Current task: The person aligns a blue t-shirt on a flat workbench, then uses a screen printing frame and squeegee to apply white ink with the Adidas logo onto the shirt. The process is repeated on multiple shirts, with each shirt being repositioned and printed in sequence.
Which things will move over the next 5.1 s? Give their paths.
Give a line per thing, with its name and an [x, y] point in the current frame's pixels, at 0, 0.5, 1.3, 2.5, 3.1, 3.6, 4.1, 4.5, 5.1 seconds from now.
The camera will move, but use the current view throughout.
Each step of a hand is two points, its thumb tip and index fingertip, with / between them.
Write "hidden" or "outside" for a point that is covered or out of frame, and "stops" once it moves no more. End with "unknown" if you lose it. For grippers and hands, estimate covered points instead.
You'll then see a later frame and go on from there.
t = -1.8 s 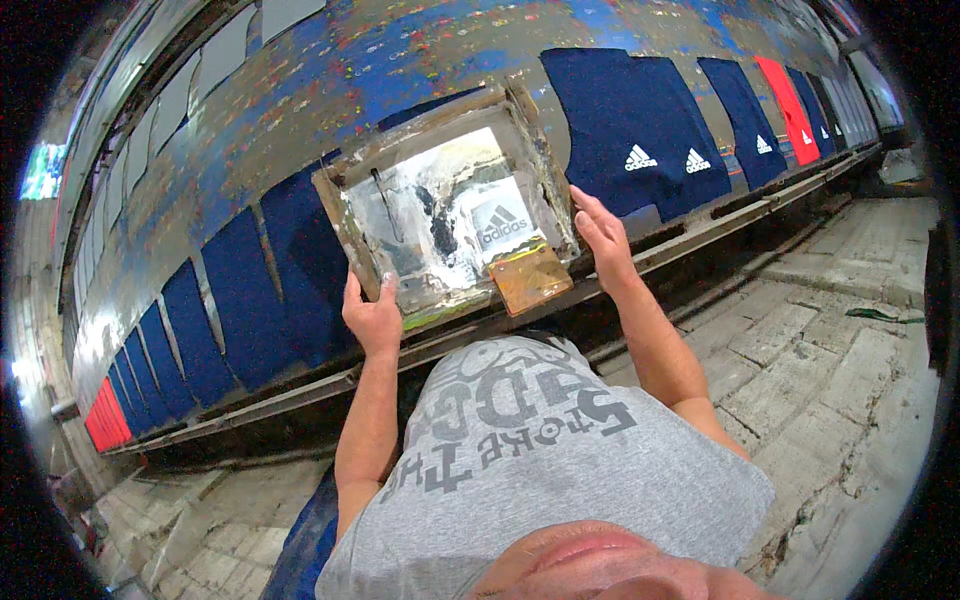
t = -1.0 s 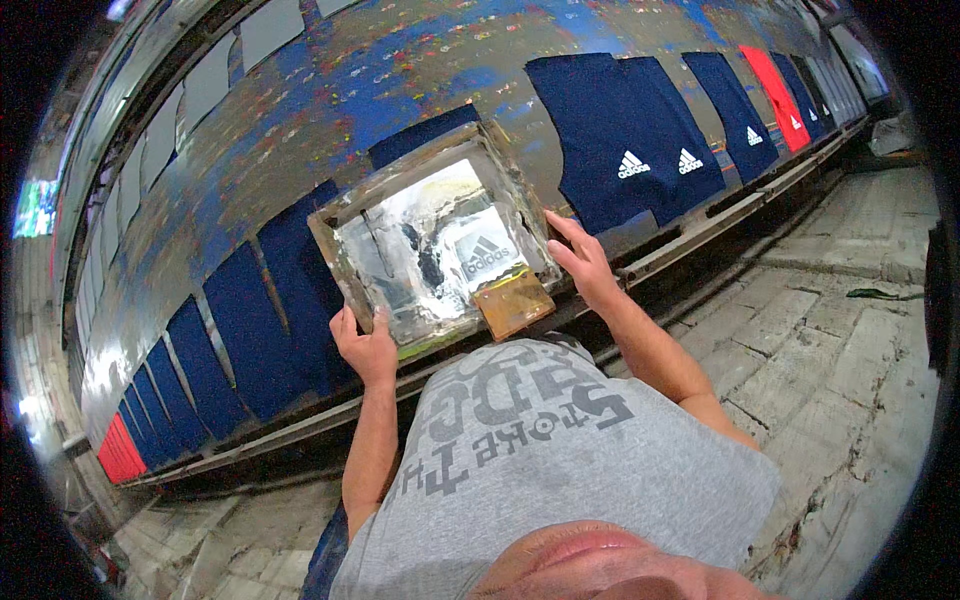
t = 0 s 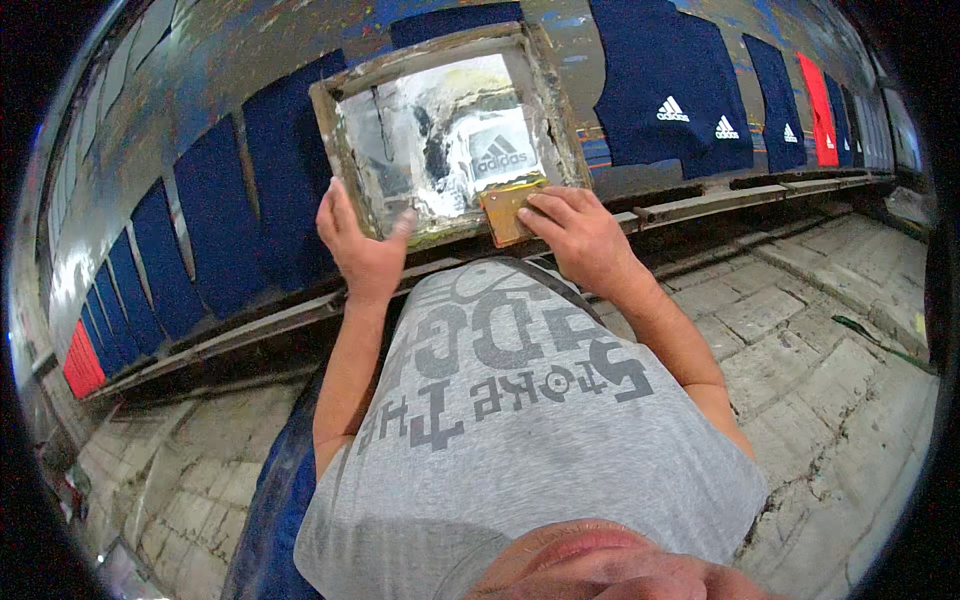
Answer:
wooden screen printing frame: [447, 138] [443, 137] [437, 140] [557, 67] stops
wooden squeegee: [514, 211] [517, 211] [504, 170] [555, 196] [654, 96] stops
navy blue shirt panel: [219, 217] [219, 217] [219, 217] [219, 217] [345, 192] [318, 148] [301, 180] [312, 218] [311, 215]
left hand: [400, 215]/[340, 181] [428, 237]/[366, 187] [425, 235]/[364, 188] [320, 266]/[305, 252] [346, 271]/[340, 286] [271, 192]/[271, 193] [271, 251]/[262, 240] [315, 321]/[297, 298] [317, 327]/[299, 306]
right hand: [546, 239]/[527, 210] [548, 220]/[515, 203] [534, 177]/[496, 164] [508, 218]/[485, 206] [447, 268]/[443, 256] [394, 116]/[389, 114] [402, 155]/[371, 145] [416, 229]/[413, 225] [415, 235]/[416, 230]

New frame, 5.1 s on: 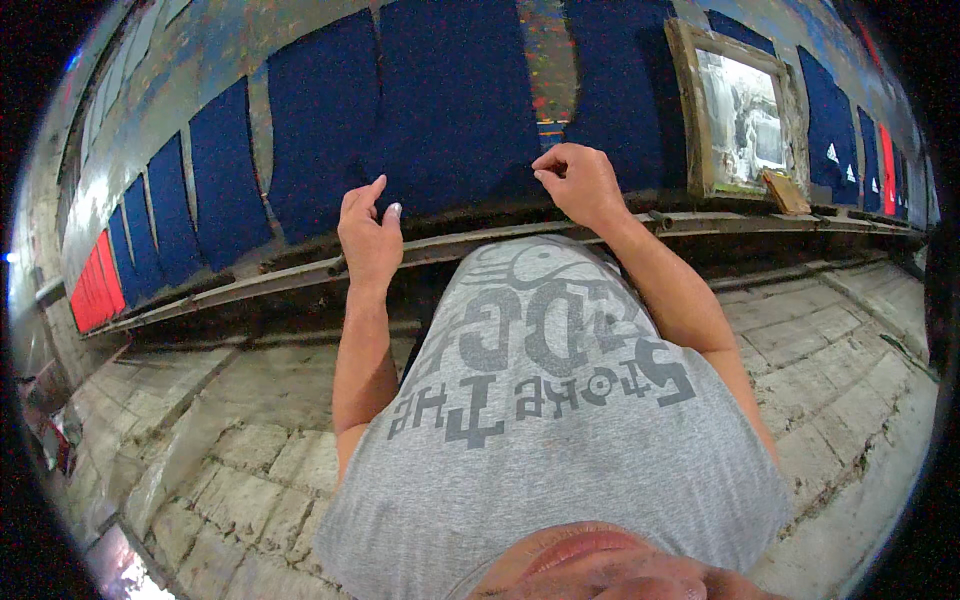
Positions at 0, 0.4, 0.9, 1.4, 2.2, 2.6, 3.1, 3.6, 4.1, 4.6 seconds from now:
wooden squeegee: [785, 193] [785, 193] [785, 193] [783, 188] [814, 145] [802, 128] [788, 162] [785, 128] stops
navy blue shirt panel: [458, 102] [459, 85] [461, 72] [416, 69] stops
left hand: [392, 208]/[382, 179] [445, 165]/[421, 120] [516, 81]/[498, 36] [615, 134]/[599, 64] [685, 187]/[663, 102] [687, 189]/[666, 101] [686, 190]/[663, 101] [681, 186]/[660, 99] [673, 183]/[656, 95] [670, 182]/[651, 94]
right hand: [539, 171]/[540, 165] [535, 163]/[536, 159] [595, 202]/[593, 190] [781, 219]/[787, 185] [809, 158]/[818, 145] [805, 142]/[809, 127] [803, 171]/[791, 158] [800, 144]/[789, 124] stops

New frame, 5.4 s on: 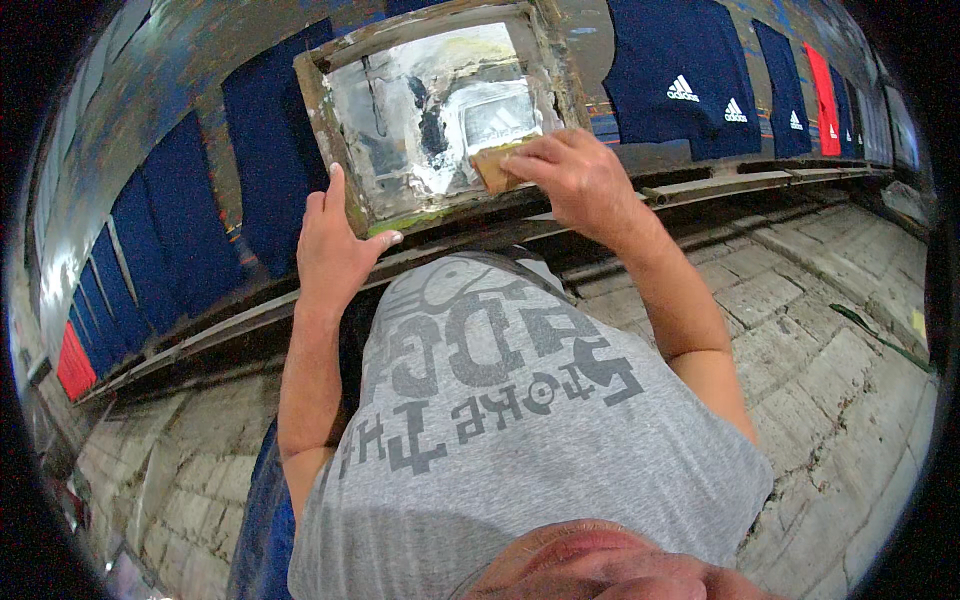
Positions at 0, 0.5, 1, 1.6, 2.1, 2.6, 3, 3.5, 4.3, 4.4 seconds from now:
wooden screen printing frame: [439, 120] [440, 117] [441, 119] [438, 119] [442, 105] [424, 19] [375, 90] [396, 116] stops
wooden squeegee: [507, 165] [522, 198] stops
left hand: [391, 233]/[330, 167] [351, 164]/[327, 159] [358, 174]/[335, 168] [351, 181]/[313, 171] [365, 179]/[316, 158] [270, 68]/[243, 66] [280, 166]/[241, 148] [316, 194]/[281, 176] stops
right hand: [542, 175]/[510, 163] [539, 109]/[529, 74] outside outside [641, 80]/[628, 101] [703, 32]/outside [576, 101]/[553, 75] [536, 153]/[541, 122] [534, 170]/[541, 127] [532, 166]/[540, 126]

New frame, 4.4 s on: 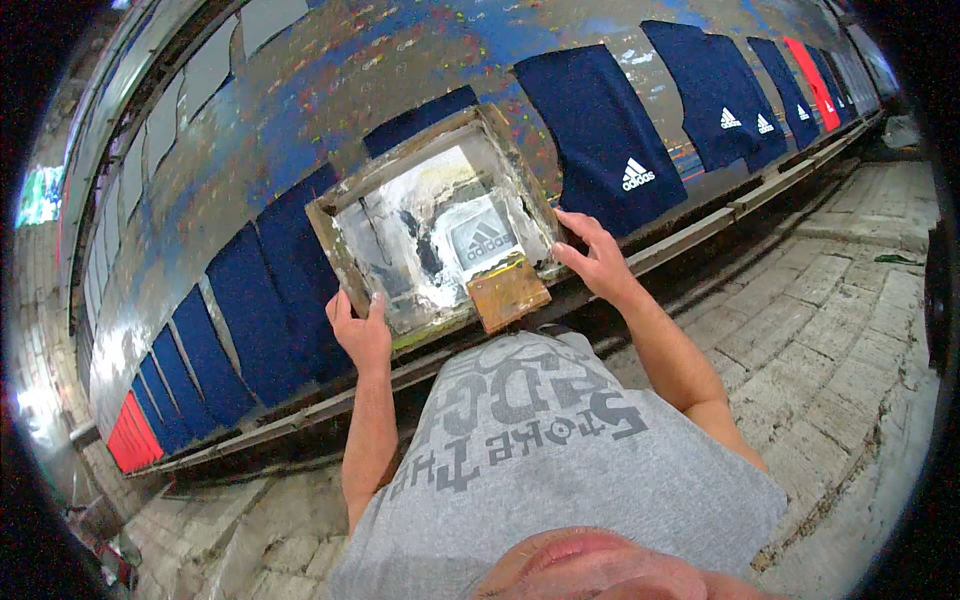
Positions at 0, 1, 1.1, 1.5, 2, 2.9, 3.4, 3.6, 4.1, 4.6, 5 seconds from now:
wooden screen printing frame: [435, 229] [436, 233] [435, 234] [432, 233] [434, 232] [438, 220] [435, 219] [439, 224] [438, 230] [435, 209] [431, 230]
wooden squeegee: [509, 294] [486, 304] [486, 306] [464, 254] [461, 233] [479, 252] [469, 232] [496, 280] [484, 244] [503, 213] [479, 221]
left hand: [377, 296]/[348, 281] [436, 321]/[379, 287] [437, 322]/[380, 288] [436, 321]/[382, 287] [434, 317]/[381, 285] [434, 312]/[381, 276] [426, 312]/[376, 276] [432, 313]/[380, 277] [441, 318]/[383, 286] [432, 311]/[393, 273] [433, 334]/[395, 302]
right hand: [554, 249]/[556, 211] [532, 304]/[501, 291] [528, 309]/[499, 294] [509, 254]/[476, 242] [506, 225]/[476, 219] [513, 248]/[479, 240] [502, 230]/[472, 224] [515, 279]/[487, 272] [517, 233]/[491, 231] [544, 193]/[520, 191] [515, 206]/[496, 206]

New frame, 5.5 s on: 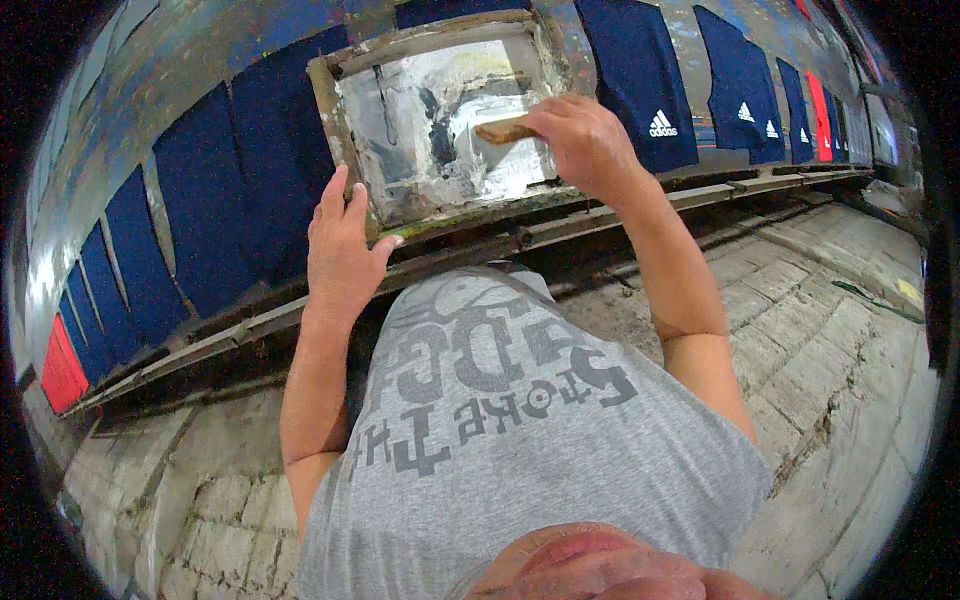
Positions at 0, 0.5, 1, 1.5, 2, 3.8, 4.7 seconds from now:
wooden screen printing frame: [439, 124] [444, 124] [448, 121] [457, 108] [449, 102] [195, 202] [310, 159]
wooden squeegee: [507, 130] [512, 207] [368, 237] stops
left hand: [387, 241]/[358, 189] [359, 189]/[317, 168] [365, 177]/[341, 181] [367, 183]/[339, 173] [359, 187]/[320, 172] [155, 306]/[154, 300] [256, 214]/[245, 214]
right hand: [547, 135]/[524, 121] [546, 230]/[531, 205] [481, 2]/outside outside/[484, 2] outside [411, 243]/[411, 195] [424, 209]/[439, 167]

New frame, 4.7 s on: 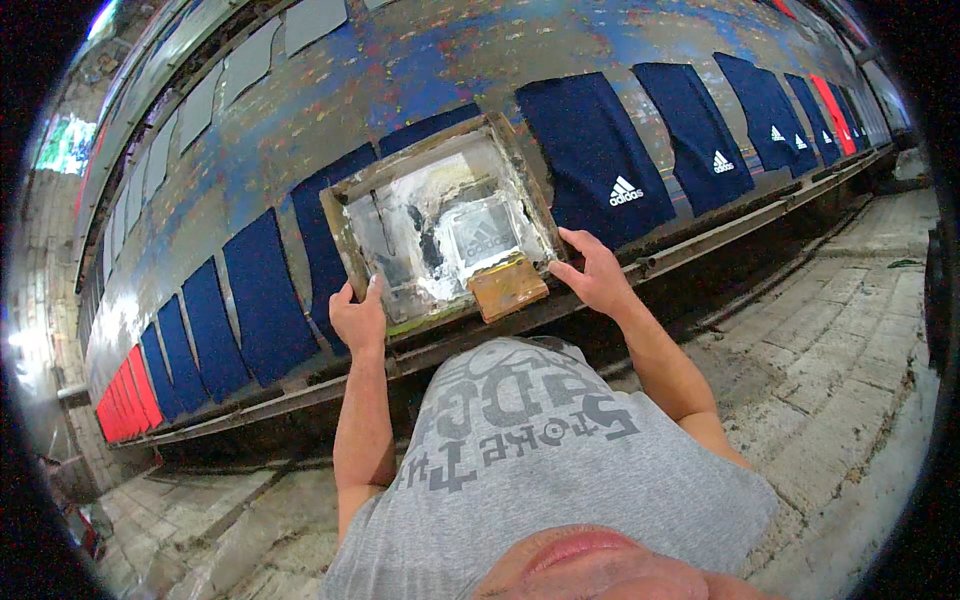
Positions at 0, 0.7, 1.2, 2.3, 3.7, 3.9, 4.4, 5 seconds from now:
wooden screen printing frame: [439, 225] [437, 221] [439, 218] [429, 221] [294, 182] [299, 184] [328, 219] [328, 219]
navy blue shirt panel: [432, 127] [432, 127] [432, 127] [432, 127] [486, 234] [486, 234] [481, 227] [445, 174]
left hand: [377, 278]/[363, 280] [378, 281]/[362, 281] [379, 281]/[364, 283] [381, 283]/[365, 279] [278, 226]/[277, 248] [277, 226]/[257, 246] [500, 310]/[483, 286] [393, 267]/[383, 235]
right hand: [551, 268]/[558, 231] [557, 268]/[562, 234] [555, 268]/[559, 237] [561, 266]/[566, 233] [568, 277]/[580, 272] [565, 277]/[577, 275] [534, 230]/[535, 227] [543, 140]/[537, 133]

